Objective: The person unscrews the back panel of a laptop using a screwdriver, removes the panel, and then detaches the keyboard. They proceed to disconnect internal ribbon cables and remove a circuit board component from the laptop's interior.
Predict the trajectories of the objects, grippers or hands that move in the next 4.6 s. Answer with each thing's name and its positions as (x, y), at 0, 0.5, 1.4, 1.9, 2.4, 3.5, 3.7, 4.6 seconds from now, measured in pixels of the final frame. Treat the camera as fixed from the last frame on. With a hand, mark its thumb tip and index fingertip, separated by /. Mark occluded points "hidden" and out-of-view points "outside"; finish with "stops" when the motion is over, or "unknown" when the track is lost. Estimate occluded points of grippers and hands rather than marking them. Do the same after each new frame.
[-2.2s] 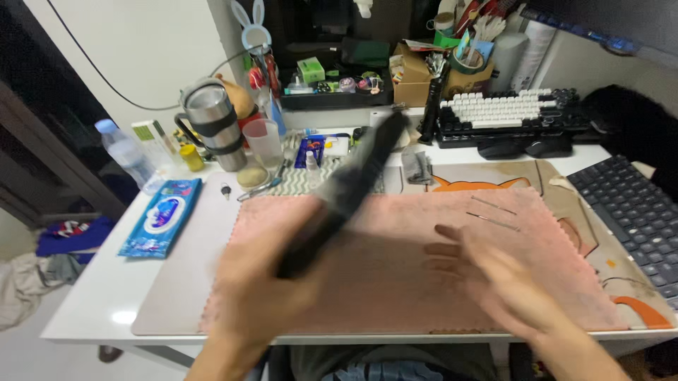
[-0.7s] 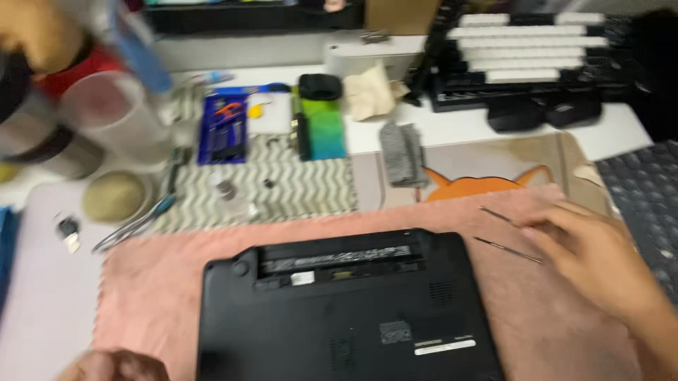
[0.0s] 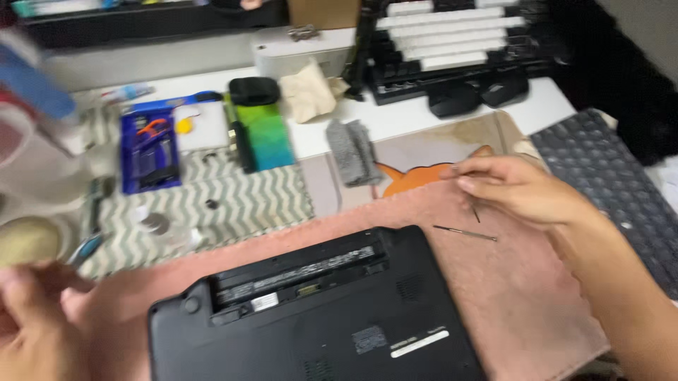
thin metal precision screwdriver: (472, 203) (421, 175) (389, 192) stops
thin metal precision screwdriver: (466, 233) (466, 233) (479, 231) (475, 194) (247, 149) (216, 145) (211, 145) (102, 288)
left hand: (16, 272)/(54, 272) (23, 263)/(64, 269) (62, 281)/(99, 317) (101, 280)/(169, 278) (82, 272)/(160, 266) (2, 274)/(107, 258) (23, 267)/(108, 256) (103, 317)/(121, 289)
right hand: (460, 183)/(441, 174) (415, 182)/(411, 173) (501, 239)/(490, 224) (472, 193)/(469, 182) (241, 160)/(233, 153) (223, 154)/(219, 147) (219, 147)/(212, 145) (101, 305)/(87, 299)

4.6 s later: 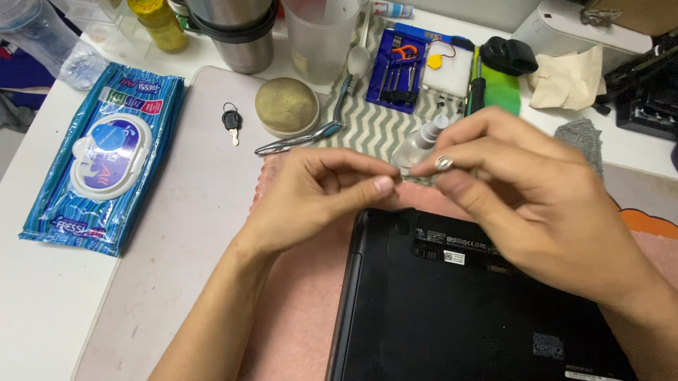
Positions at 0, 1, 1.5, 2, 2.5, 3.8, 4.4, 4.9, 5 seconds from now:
thin metal precision screwdriver: (429, 168) (418, 187) (419, 173) (408, 182) (407, 186) (387, 185) (382, 186) stops
left hand: (390, 193)/(400, 177) (331, 221)/(334, 223) (367, 200)/(374, 195) (382, 228)/(367, 213) (381, 218)/(371, 206) (380, 214)/(378, 197) (379, 206)/(388, 201) (370, 186)/(381, 192) (368, 181)/(378, 192)
right hand: (437, 182)/(414, 171) (409, 195)/(407, 180) (421, 167)/(421, 155) (405, 183)/(402, 163) (395, 192)/(399, 172) (379, 190)/(373, 170) (385, 191)/(380, 174) (436, 174)/(403, 166) (440, 183)/(400, 168)

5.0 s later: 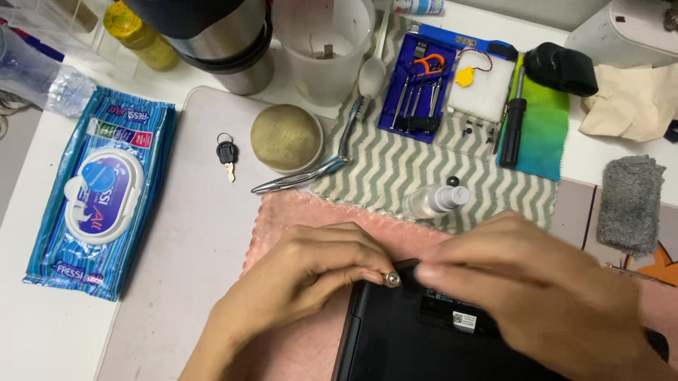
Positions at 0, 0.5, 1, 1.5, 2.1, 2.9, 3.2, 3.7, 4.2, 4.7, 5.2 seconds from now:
thin metal precision screwdriver: (391, 279) (393, 286) (395, 294) (392, 289) (392, 297) (394, 294) (391, 301) (391, 302) (396, 304) (337, 239) (330, 238)
left hand: (378, 281)/(391, 282) (379, 289)/(395, 287) (391, 309)/(398, 293) (401, 316)/(393, 294) (388, 309)/(393, 292) (387, 308)/(404, 293) (395, 308)/(392, 302) (400, 326)/(399, 297) (389, 311)/(393, 306) (349, 233)/(329, 216) (341, 224)/(322, 214)
right hand: (467, 284)/(418, 268) (442, 323)/(393, 296) (395, 306)/(408, 297) (400, 295)/(403, 284) (395, 306)/(389, 289) (398, 304)/(391, 286) (395, 308)/(388, 292) (399, 309)/(389, 292) (437, 304)/(430, 290) (476, 128)/(476, 120) (478, 131)/(482, 127)

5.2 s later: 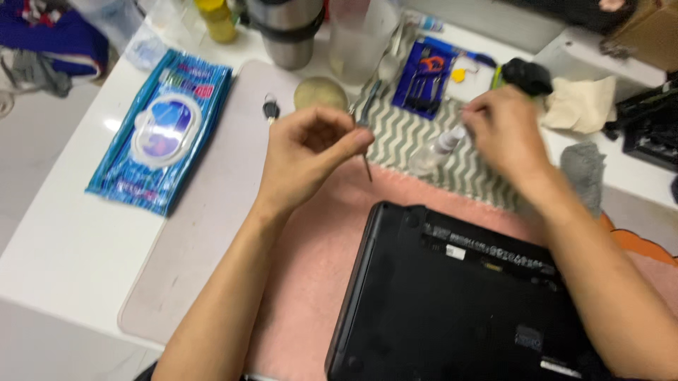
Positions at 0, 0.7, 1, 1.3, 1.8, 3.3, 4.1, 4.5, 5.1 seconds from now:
thin metal precision screwdriver: (361, 148) (353, 252) (295, 375) outside outside outside outside outside outside
left hand: (371, 136)/(357, 130) (364, 255)/(360, 240) outside/(293, 373) outside outside outside outside outside outside
right hand: (465, 115)/(468, 113) outside outside outside outside outside outside outside outside

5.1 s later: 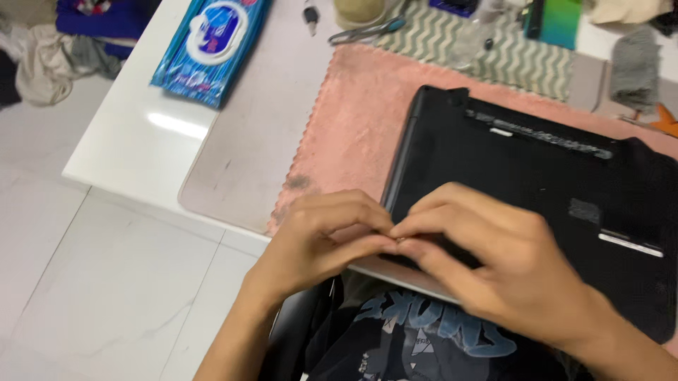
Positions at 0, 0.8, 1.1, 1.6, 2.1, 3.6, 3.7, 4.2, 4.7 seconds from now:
thin metal precision screwdriver: (398, 240) (580, 27) (504, 0) (532, 27) (567, 61) (559, 235) (538, 235) (515, 237) (515, 258)
left hand: (396, 245)/(396, 241) (389, 178)/(395, 174) (385, 142)/(391, 145) (368, 122)/(377, 119) (373, 131)/(383, 126) (377, 135)/(386, 131) stops
right hand: (403, 249)/(397, 235) (562, 35)/(552, 35) (525, 7)/(507, 0) (511, 8)/(503, 13) (559, 112)/(544, 114) (567, 239)/(535, 231) (549, 234)/(524, 234) (521, 231)/(508, 237) (522, 282)/(501, 264)

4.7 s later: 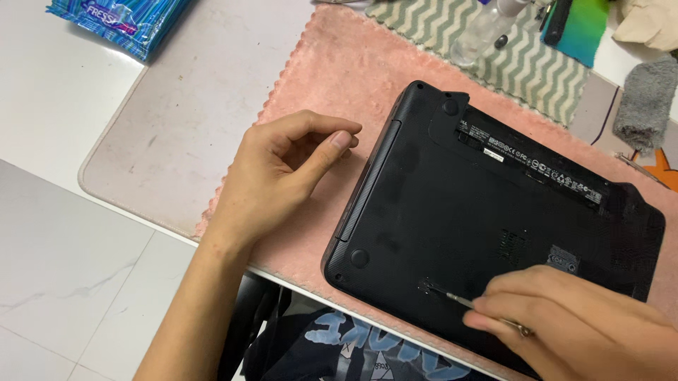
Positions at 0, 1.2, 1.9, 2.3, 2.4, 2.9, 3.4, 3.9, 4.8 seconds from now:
thin metal precision screwdriver: (480, 309) (447, 291) (445, 292) hidden hidden hidden hidden (562, 205) outside
right hand: (481, 338)/(463, 313) (423, 306)/(495, 316) (435, 304)/(504, 323) (473, 296)/(508, 333) (443, 302)/(510, 327) (433, 306)/(492, 319) (470, 297)/(495, 339) (603, 237)/(598, 195) (545, 6)/(545, 9)

